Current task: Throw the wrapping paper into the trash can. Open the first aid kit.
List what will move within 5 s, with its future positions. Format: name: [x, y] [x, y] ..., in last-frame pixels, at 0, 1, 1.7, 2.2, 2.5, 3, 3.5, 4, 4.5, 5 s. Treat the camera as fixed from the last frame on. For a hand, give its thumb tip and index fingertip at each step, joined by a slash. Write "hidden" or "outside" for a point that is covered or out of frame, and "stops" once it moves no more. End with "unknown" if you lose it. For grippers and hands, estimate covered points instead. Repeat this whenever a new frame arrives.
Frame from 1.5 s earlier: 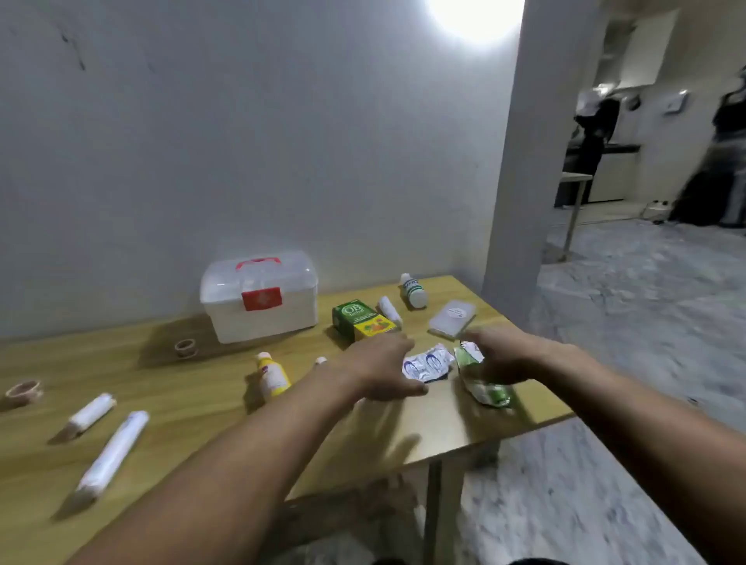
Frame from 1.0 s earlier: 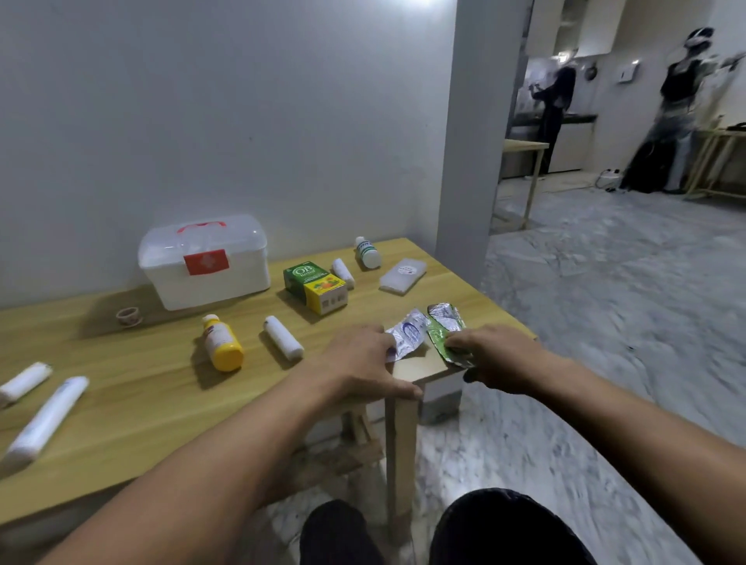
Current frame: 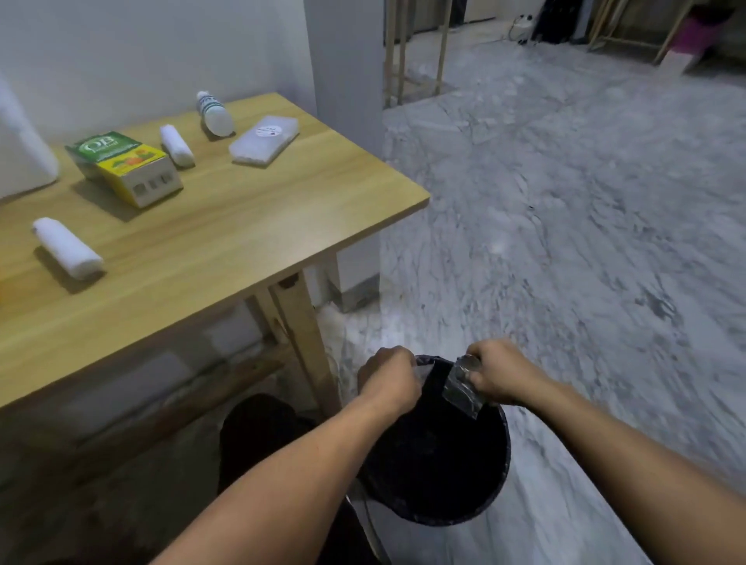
white and blue wrapper: [422, 369] [388, 516] hidden hidden hidden hidden hidden hidden hidden hidden
white first aid kit with clear lid and red latch: [17, 151] [17, 151] [17, 151] [17, 151] outside outside outside outside outside outside
left hand: [410, 376]/[414, 380] [348, 262]/[324, 258] outside outside outside outside outside outside outside outside
right hand: [467, 369]/[469, 373] [364, 230]/[354, 195] outside outside outside outside outside outside outside outside

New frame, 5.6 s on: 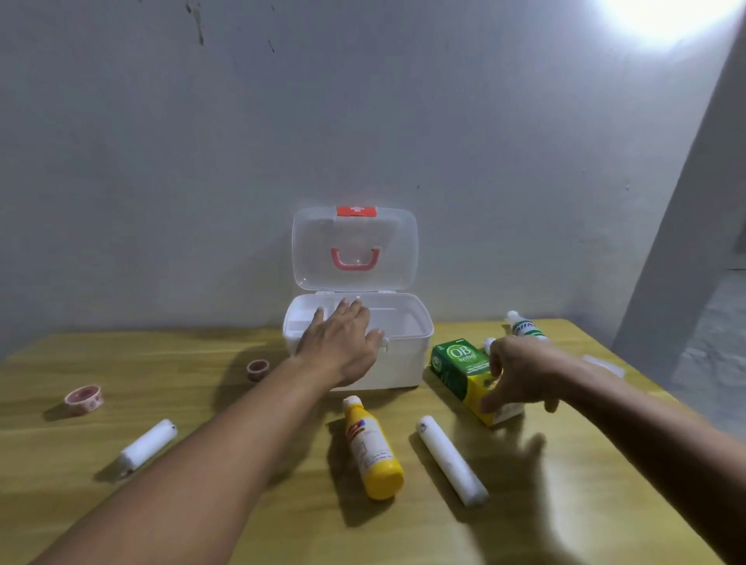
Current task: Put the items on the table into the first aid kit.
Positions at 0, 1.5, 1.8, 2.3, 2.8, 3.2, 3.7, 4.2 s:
green and yellow medicine box: [473, 379] [377, 331] [377, 331] [377, 331] [377, 331] [377, 331] [377, 331] hidden
flat clear plastic case: [604, 367] [604, 367] [604, 367] [590, 369] [445, 300] [377, 315] [372, 326] hidden
left hand: [377, 325]/[366, 304] [345, 315]/[333, 302] [425, 325]/[415, 305] [452, 337]/[435, 308] [354, 320]/[342, 323] [356, 322]/[352, 316] [353, 324]/[346, 327] [443, 328]/[435, 310]
right hand: [481, 410]/[504, 382] [389, 317]/[394, 299] [534, 337]/[544, 338] [577, 385]/[594, 382] [470, 316]/[471, 300] [392, 323]/[383, 293] [401, 303]/[400, 295] [519, 342]/[527, 340]

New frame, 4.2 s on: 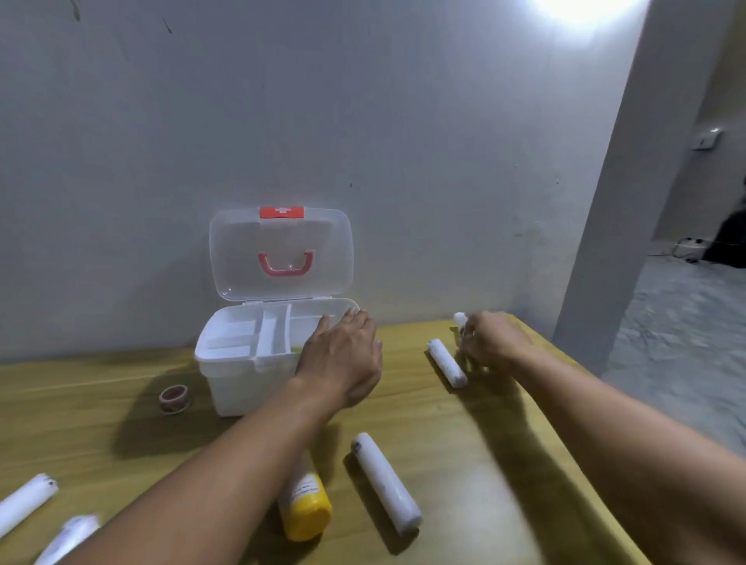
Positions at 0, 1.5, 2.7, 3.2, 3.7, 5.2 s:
white bottle with green label: [465, 326] [298, 331] stops
yellow bottle with white cap: [303, 499] [303, 499] [333, 327] stops
short white gauze roll: [448, 362] [448, 362] [448, 362] [448, 362] [443, 415] hidden
left hand: [378, 335]/[372, 315] [267, 343]/[265, 341] [260, 346]/[261, 347] [267, 347]/[262, 322] [324, 373]/[311, 318] [250, 382]/[268, 371]
right hand: [462, 342]/[470, 338] [292, 340]/[297, 306] [320, 321]/[328, 295] [372, 296]/[371, 287] [418, 392]/[418, 381] [322, 360]/[302, 342]

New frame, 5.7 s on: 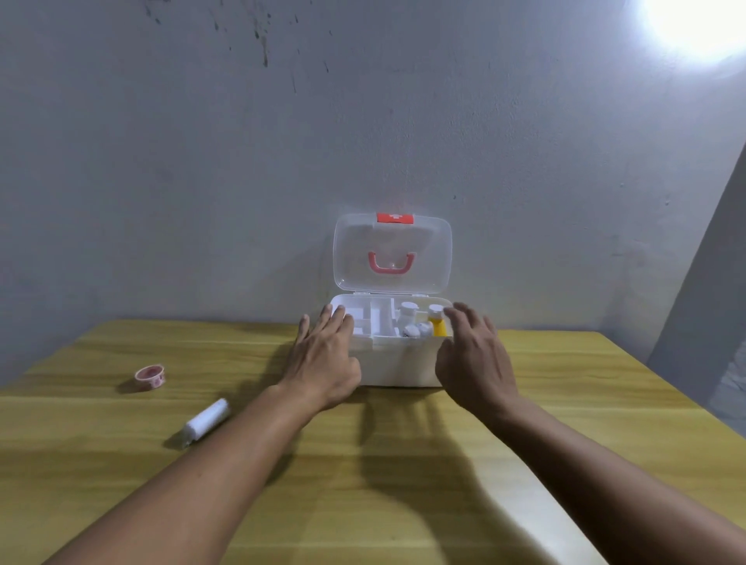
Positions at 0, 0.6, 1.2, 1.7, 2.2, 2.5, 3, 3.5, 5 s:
short white gauze roll: [205, 421] [220, 417] [234, 433] [233, 435] [279, 344] [348, 305] hidden hidden [355, 327]
long white gauze roll: [229, 492] [229, 492] [229, 492] [222, 485] [287, 352] [354, 312] [349, 316] [363, 307] [380, 315]
left hand: [345, 353]/[350, 309] [266, 439]/[225, 428] [239, 414]/[233, 393] [234, 491]/[226, 448] [288, 359]/[274, 361] [342, 324]/[339, 322] [366, 309]/[357, 307] [380, 305]/[362, 301] [257, 378]/[257, 351]
right hand: [454, 346]/[443, 311] [413, 399]/[397, 365] [411, 395]/[392, 353] [411, 402]/[394, 358] [409, 397]/[393, 357] [411, 401]/[394, 364] [412, 399]/[396, 362] [413, 398]/[398, 369] [372, 386]/[358, 333]

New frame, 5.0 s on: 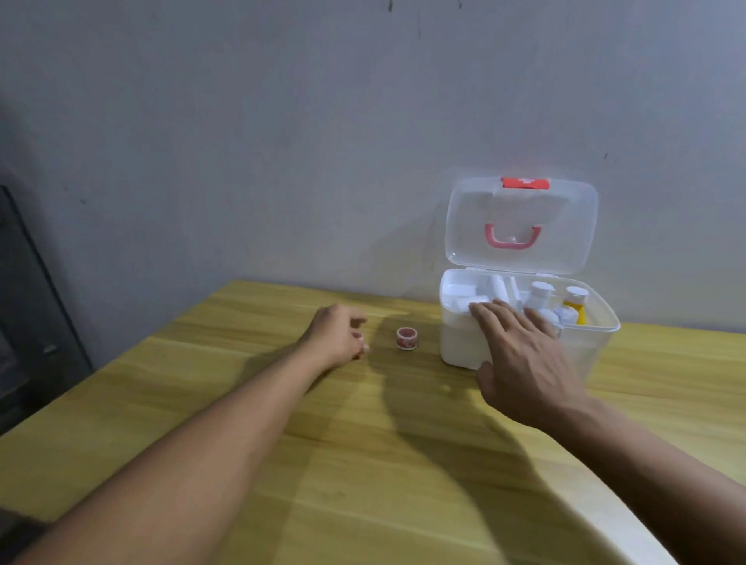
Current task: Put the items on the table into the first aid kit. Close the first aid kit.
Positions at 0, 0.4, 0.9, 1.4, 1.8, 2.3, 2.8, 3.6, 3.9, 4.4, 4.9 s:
white first aid kit with clear lid and red latch: [522, 292] [522, 292] [522, 292] [522, 292] [522, 292] [522, 292] [522, 292] [517, 301] [518, 315] [516, 319] [514, 312]
red and white tape roll: [407, 338] [414, 336] [420, 342] [428, 272] [481, 275] [477, 276] [476, 284] [476, 284] hidden hidden hidden
left hand: [365, 348]/[363, 321] [417, 344]/[419, 336] [430, 348]/[424, 334] [438, 277]/[435, 282] [493, 280]/[485, 270] [485, 274]/[467, 280] [474, 273]/[470, 291] [461, 236]/[428, 213] [489, 243]/[476, 230] [518, 339]/[485, 258] [511, 330]/[489, 255]
right hand: [492, 372]/[477, 312] [525, 372]/[508, 314] [546, 387]/[532, 336] [553, 384]/[539, 333] [554, 388]/[540, 334] [550, 392]/[539, 333] [557, 343]/[547, 303] [541, 188]/[539, 187] [540, 316]/[539, 283] [544, 340]/[566, 267] [541, 325]/[563, 262]

